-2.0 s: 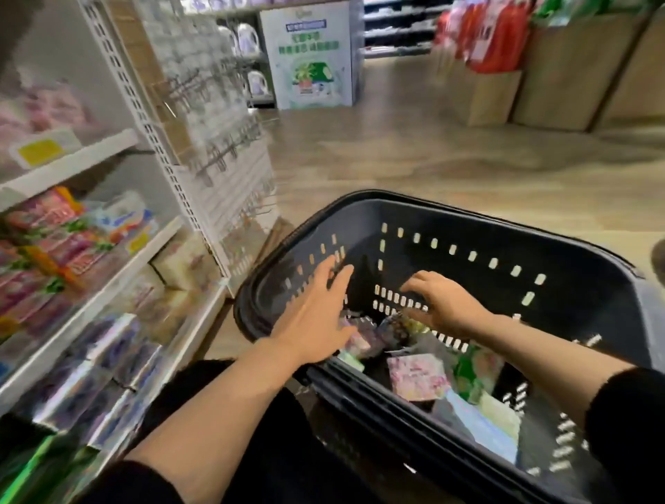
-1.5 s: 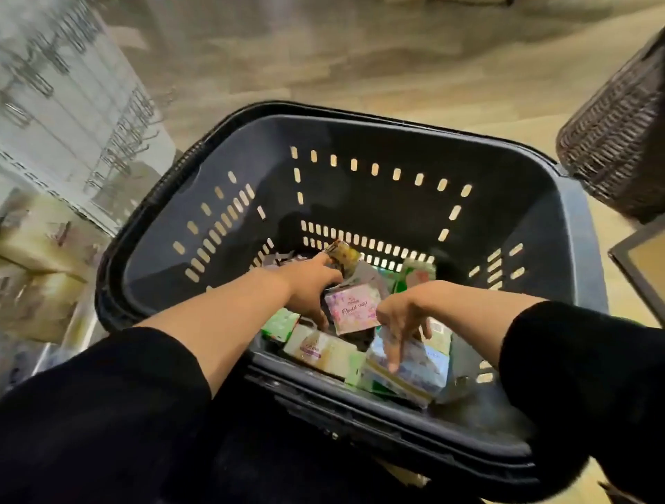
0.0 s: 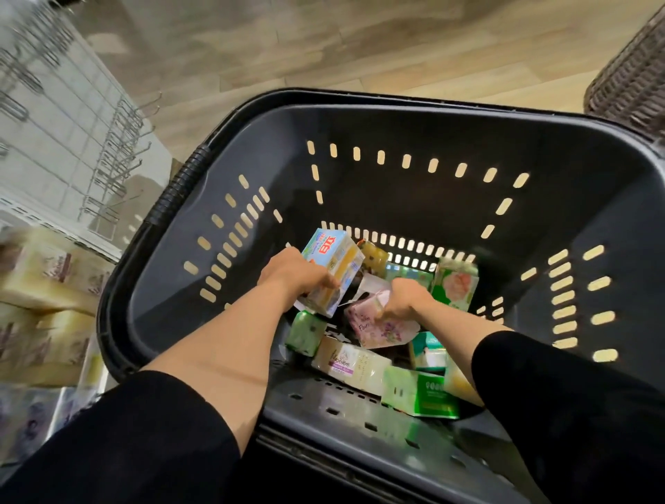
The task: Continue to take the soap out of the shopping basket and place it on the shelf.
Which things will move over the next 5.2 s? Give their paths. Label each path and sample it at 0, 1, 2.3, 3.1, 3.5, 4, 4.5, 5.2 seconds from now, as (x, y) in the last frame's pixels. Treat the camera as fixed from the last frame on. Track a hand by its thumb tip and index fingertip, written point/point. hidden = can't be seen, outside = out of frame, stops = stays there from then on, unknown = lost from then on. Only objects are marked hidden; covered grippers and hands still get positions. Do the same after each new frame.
light blue soap pack with monkey picture: (329, 270) outside outside outside outside outside outside hidden
pink floral soap pouch: (381, 319) (114, 80) outside outside outside outside stops
left hand: (338, 282)/(311, 270) outside unknown
right hand: (372, 317)/(389, 300) (115, 89)/(105, 42) outside outside outside unknown

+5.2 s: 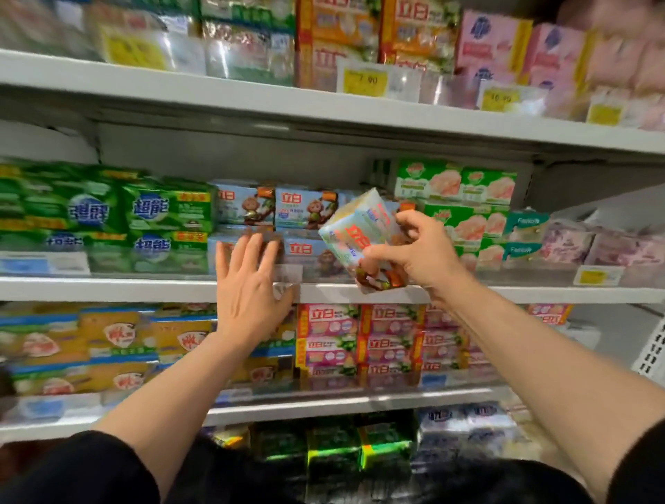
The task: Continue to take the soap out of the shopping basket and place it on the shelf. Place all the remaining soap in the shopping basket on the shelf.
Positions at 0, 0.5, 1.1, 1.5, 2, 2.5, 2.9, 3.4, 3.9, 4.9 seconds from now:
light blue soap pack with monkey picture: (367, 241) (288, 202) (309, 216) (313, 215) (322, 217) stops
left hand: (289, 288)/(268, 247) (279, 283)/(256, 247) (279, 284)/(257, 253) (279, 283)/(258, 250) (295, 292)/(278, 247) outside outside outside outside outside
right hand: (361, 256)/(378, 233) (293, 207)/(304, 184) (317, 201)/(310, 203) (316, 222)/(308, 190) (347, 221)/(367, 177) outside unknown

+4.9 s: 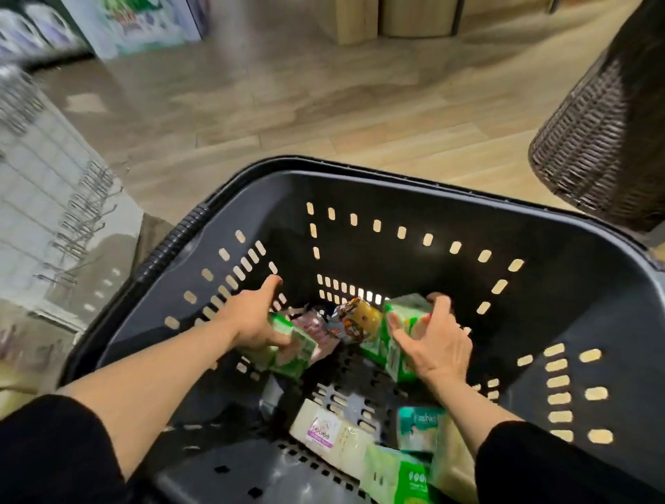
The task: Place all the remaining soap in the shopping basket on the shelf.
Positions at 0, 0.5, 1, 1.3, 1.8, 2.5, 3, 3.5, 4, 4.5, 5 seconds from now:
green soap pack with pink flower: (405, 335) (190, 248) hidden hidden hidden hidden hidden hidden hidden hidden hidden
green soap pack with pink flower: (285, 345) outside hidden hidden hidden hidden hidden hidden hidden hidden hidden
left hand: (292, 338)/(279, 276) outside unknown
right hand: (391, 312)/(429, 297) (183, 229)/(253, 151) unknown

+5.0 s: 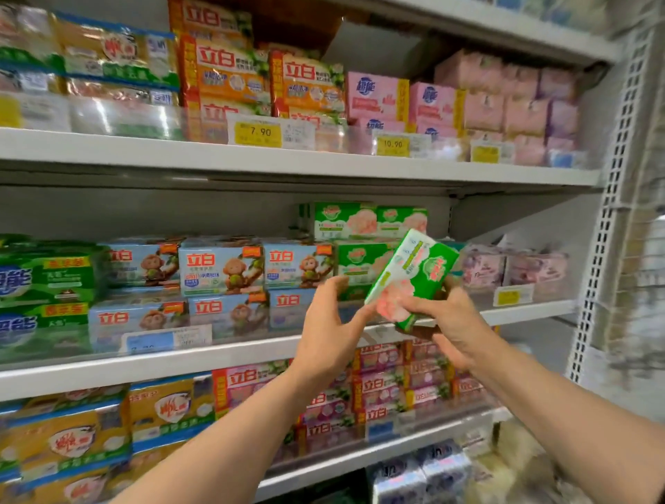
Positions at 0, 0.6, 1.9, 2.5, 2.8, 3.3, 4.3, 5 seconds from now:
green soap pack with pink flower: (412, 279) (432, 256) (418, 258) stops
left hand: (374, 299)/(355, 276) (358, 371)/(357, 334) (356, 372)/(358, 335) (354, 382)/(359, 330) (470, 397)/(463, 347) unknown
right hand: (393, 304)/(407, 281) (444, 261)/(447, 233) (399, 274)/(447, 239) (405, 288)/(455, 247) (523, 336)/(541, 294) unknown

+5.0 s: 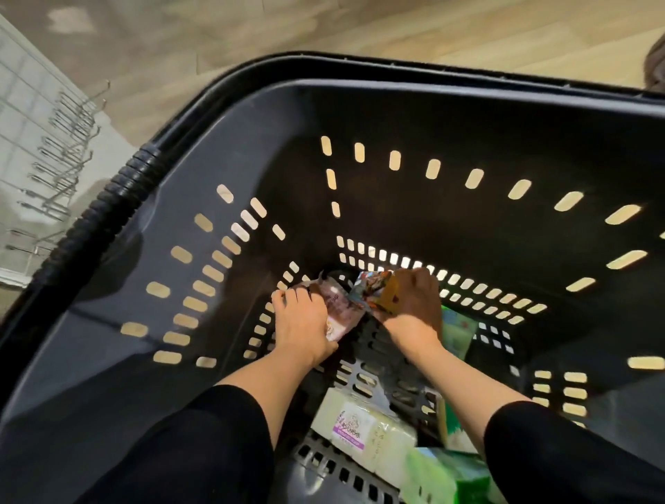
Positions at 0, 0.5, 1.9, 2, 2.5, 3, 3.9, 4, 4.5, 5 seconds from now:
light blue soap pack with monkey picture: (380, 292) (361, 256) hidden hidden hidden hidden hidden hidden hidden hidden
pink floral soap pouch: (334, 310) (305, 299) hidden hidden hidden hidden hidden hidden hidden hidden
left hand: (340, 336)/(312, 302) (317, 329)/(291, 231) unknown
right hand: (374, 308)/(398, 283) (370, 228)/(399, 218) unknown

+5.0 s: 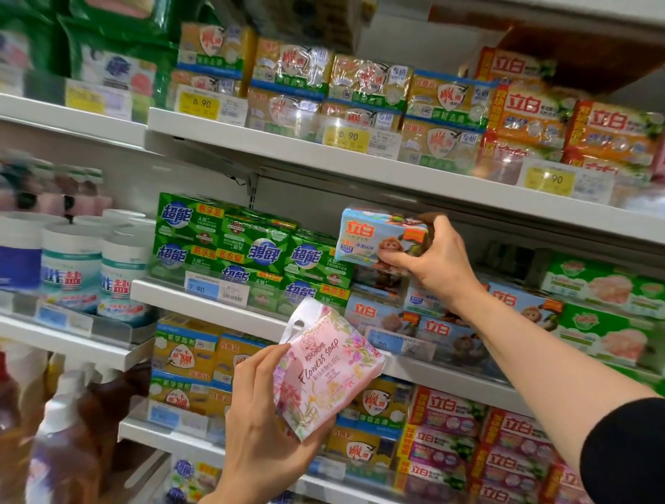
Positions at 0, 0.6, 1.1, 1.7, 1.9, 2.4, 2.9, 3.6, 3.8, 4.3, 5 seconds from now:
light blue soap pack with monkey picture: (380, 240) (393, 250) (403, 254) (397, 255) (389, 276) (380, 275) (393, 279) hidden hidden hidden hidden
pink floral soap pouch: (325, 368) (324, 369) (316, 360) (319, 366) (320, 365) (331, 369) (386, 391) outside outside outside outside
left hand: (337, 421)/(293, 345) (336, 419)/(292, 349) (328, 406)/(281, 339) (332, 408)/(286, 341) (333, 410)/(286, 344) (341, 411)/(298, 343) (392, 445)/(352, 357) outside outside outside outside
right hand: (379, 255)/(411, 225) (404, 270)/(423, 242) (403, 271)/(426, 248) (401, 273)/(430, 254) (390, 291)/(411, 263) (393, 289)/(398, 252) (421, 289)/(426, 278) outside outside outside outside

